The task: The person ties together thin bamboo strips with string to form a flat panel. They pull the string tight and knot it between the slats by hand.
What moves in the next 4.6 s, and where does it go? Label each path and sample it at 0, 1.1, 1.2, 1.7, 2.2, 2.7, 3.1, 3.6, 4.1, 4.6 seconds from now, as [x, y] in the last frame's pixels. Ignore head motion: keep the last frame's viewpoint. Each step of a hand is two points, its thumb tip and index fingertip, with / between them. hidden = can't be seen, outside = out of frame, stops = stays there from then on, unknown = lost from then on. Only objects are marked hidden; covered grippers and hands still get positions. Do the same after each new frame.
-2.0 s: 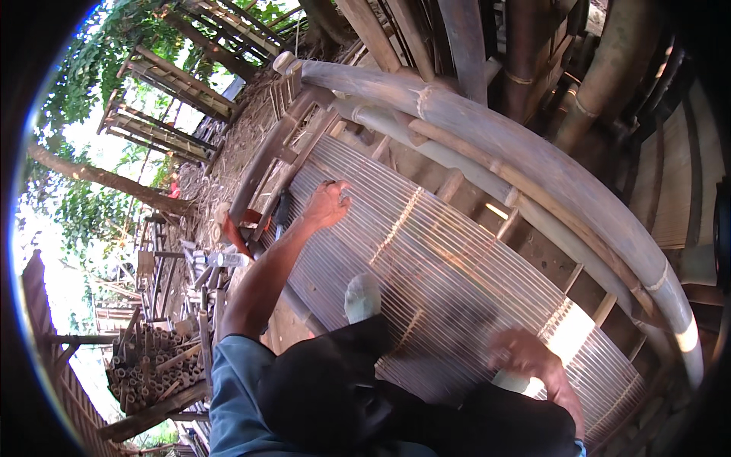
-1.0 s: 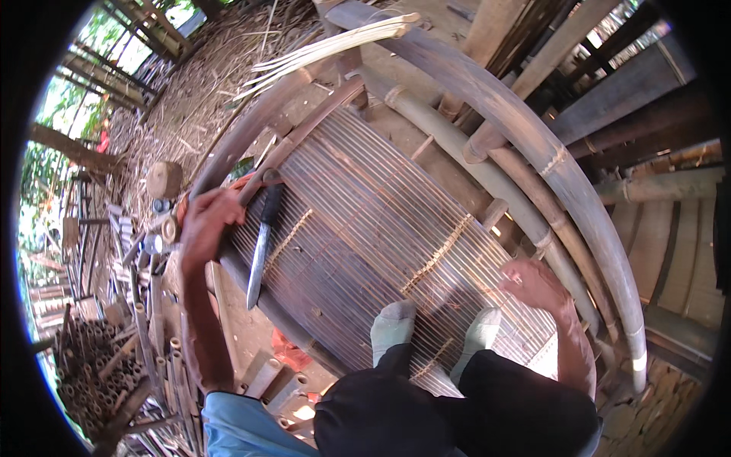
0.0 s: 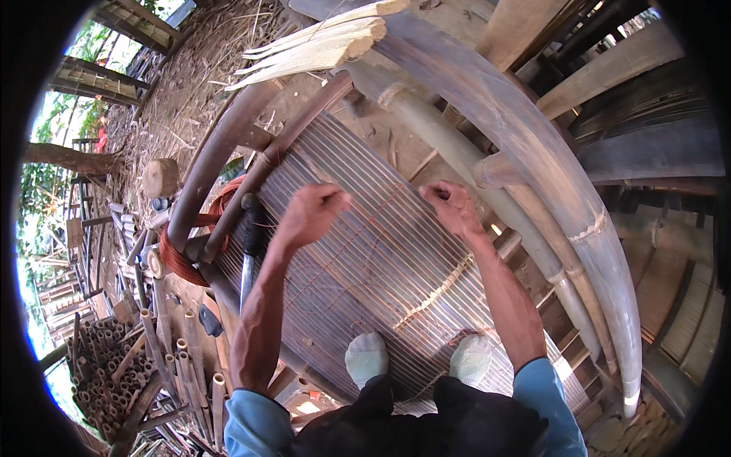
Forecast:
thin orange string: [371, 223] [404, 184] [406, 185] [376, 202] [381, 210] [354, 217] [320, 273] [310, 287] [310, 285] [307, 279]
left hand: [344, 197]/[338, 206] [402, 178]/[418, 145] [400, 186]/[419, 152] [340, 215]/[344, 208] [344, 194]/[350, 225] [281, 208]/[300, 217] [224, 283]/[230, 288] [192, 276]/[185, 273] [195, 271]/[196, 268] [178, 271]/[180, 271]
right hand: [422, 189]/[424, 190] [415, 188]/[413, 182] [415, 189]/[414, 182] [423, 187]/[424, 173] [417, 190]/[415, 180] [432, 218]/[437, 211] [449, 236]/[454, 224] [488, 255]/[488, 251] [481, 260]/[483, 257] [466, 269]/[468, 265]

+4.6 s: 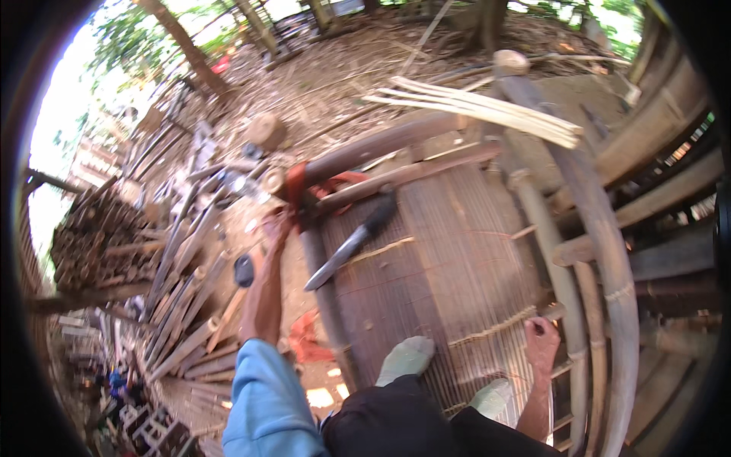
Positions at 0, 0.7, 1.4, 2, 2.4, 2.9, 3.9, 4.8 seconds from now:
thin orange string: [411, 274] [412, 259] [554, 314] [583, 330] [591, 323] [434, 320] [524, 328] [494, 345]
left hand: [287, 206]/[286, 208] [480, 307]/[476, 306] [484, 331]/[491, 309] [445, 253]/[452, 231] [436, 273]/[433, 283] [501, 391]/[498, 387] [499, 320]/[516, 289] [413, 348]/[403, 344]
right hand: [529, 323]/[530, 322] [481, 321]/[493, 286] [625, 331]/[620, 328] [671, 392]/[669, 384] [646, 385]/[643, 387] [470, 367]/[465, 350] [542, 343]/[534, 345] [562, 349]/[559, 347]

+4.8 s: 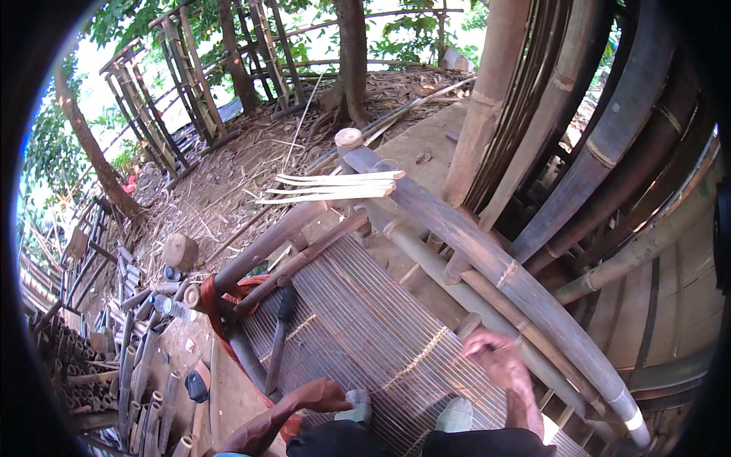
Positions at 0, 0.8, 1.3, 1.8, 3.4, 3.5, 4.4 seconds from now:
thin orange string: [411, 375] [443, 347] [417, 319] [428, 307] [408, 315] [407, 313] [422, 325]
left hand: [347, 407]/[339, 408] [437, 367]/[439, 349] [273, 297]/[281, 315] [361, 289]/[369, 288] [384, 286]/[394, 281] [381, 285]/[392, 281] [418, 317]/[423, 315]
right hand: [470, 349]/[463, 349] [450, 345]/[446, 349] [522, 313]/[516, 318] [496, 303]/[494, 302] [422, 340]/[424, 338] [422, 342]/[424, 339] [426, 327]/[437, 321]

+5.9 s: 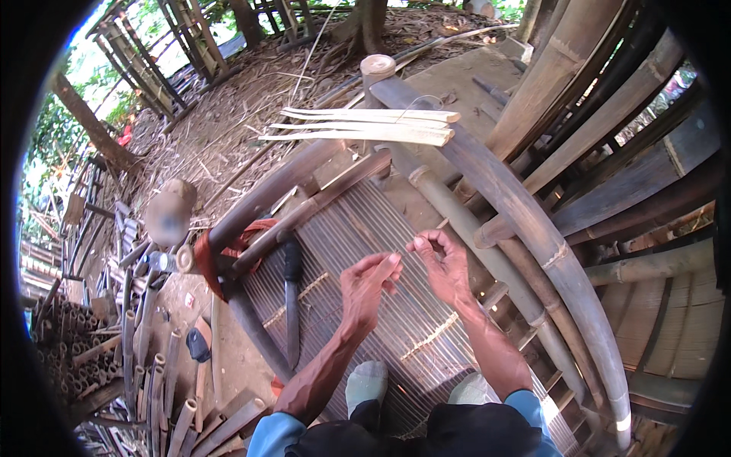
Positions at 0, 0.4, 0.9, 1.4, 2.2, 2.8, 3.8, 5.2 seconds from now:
thin orange string: [404, 251] [408, 263] [409, 267] [411, 278] [418, 272] [421, 275] [416, 287] [431, 275]
left hand: [394, 257]/[395, 258] [402, 255]/[404, 252] [403, 259]/[406, 254] [412, 281]/[415, 282] [414, 277]/[416, 267] [416, 285]/[415, 260] [414, 297]/[408, 295] [428, 284]/[430, 267]
right hand: [418, 241]/[416, 241] [417, 267]/[416, 266] [417, 273]/[415, 276] [426, 286]/[416, 269] [421, 278]/[421, 270] [424, 280]/[424, 272] [423, 289]/[427, 283] [436, 277]/[448, 272]

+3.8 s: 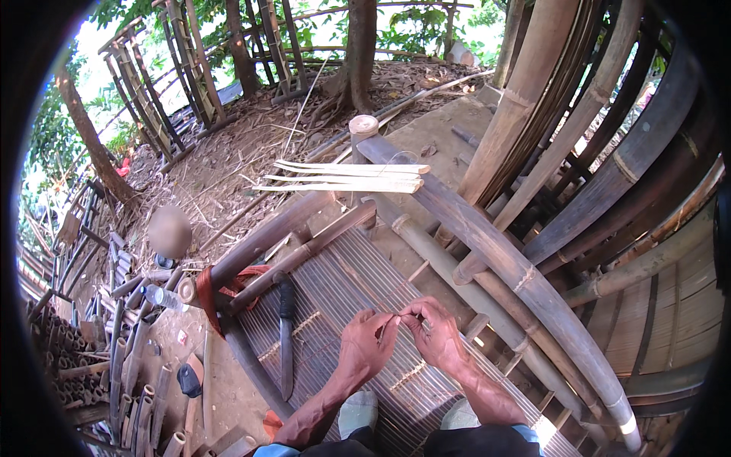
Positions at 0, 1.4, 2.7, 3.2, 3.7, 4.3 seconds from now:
thin orange string: [399, 316] [411, 305] [408, 300] [404, 302] [404, 304] [396, 316]
left hand: [397, 325]/[392, 324] [409, 313]/[411, 299] [404, 307]/[400, 287] [399, 303]/[395, 287] [399, 309]/[399, 292] [388, 323]/[382, 321]
right hand: [405, 318]/[408, 312] [416, 307]/[426, 302] [413, 303]/[411, 298] [412, 303]/[414, 298] [408, 307]/[409, 301] [406, 317]/[407, 311]

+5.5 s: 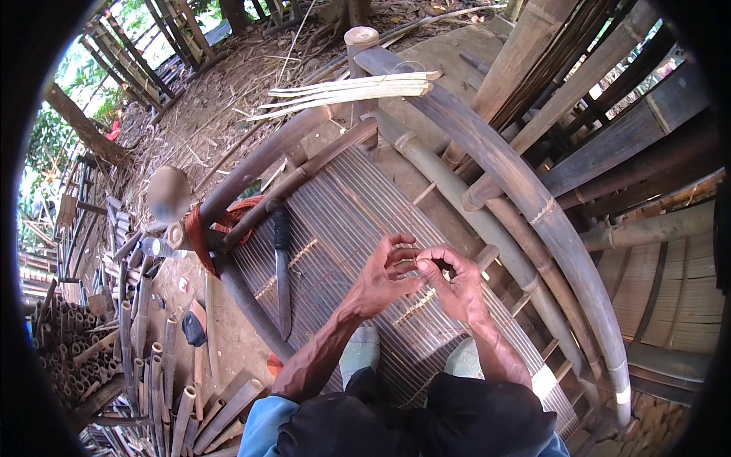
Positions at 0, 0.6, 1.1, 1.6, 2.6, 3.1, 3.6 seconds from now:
thin orange string: [418, 262] [417, 270] [401, 310] [376, 261] hidden hidden hidden
black-handled knife: [282, 265] [282, 265] [282, 265] [282, 265] [282, 265] [280, 215] hidden
left hand: [423, 273]/[413, 243] [393, 299]/[393, 306] [417, 368]/[390, 365] [133, 315]/[145, 312] [285, 236]/[261, 220] [278, 225]/[277, 198] [336, 94]/[355, 125]
right hand: [421, 264]/[420, 261] [419, 271]/[423, 267] [400, 287]/[401, 283] [468, 241]/[472, 231] [505, 298]/[514, 287] [523, 316]/[529, 309] [516, 302]/[518, 301]

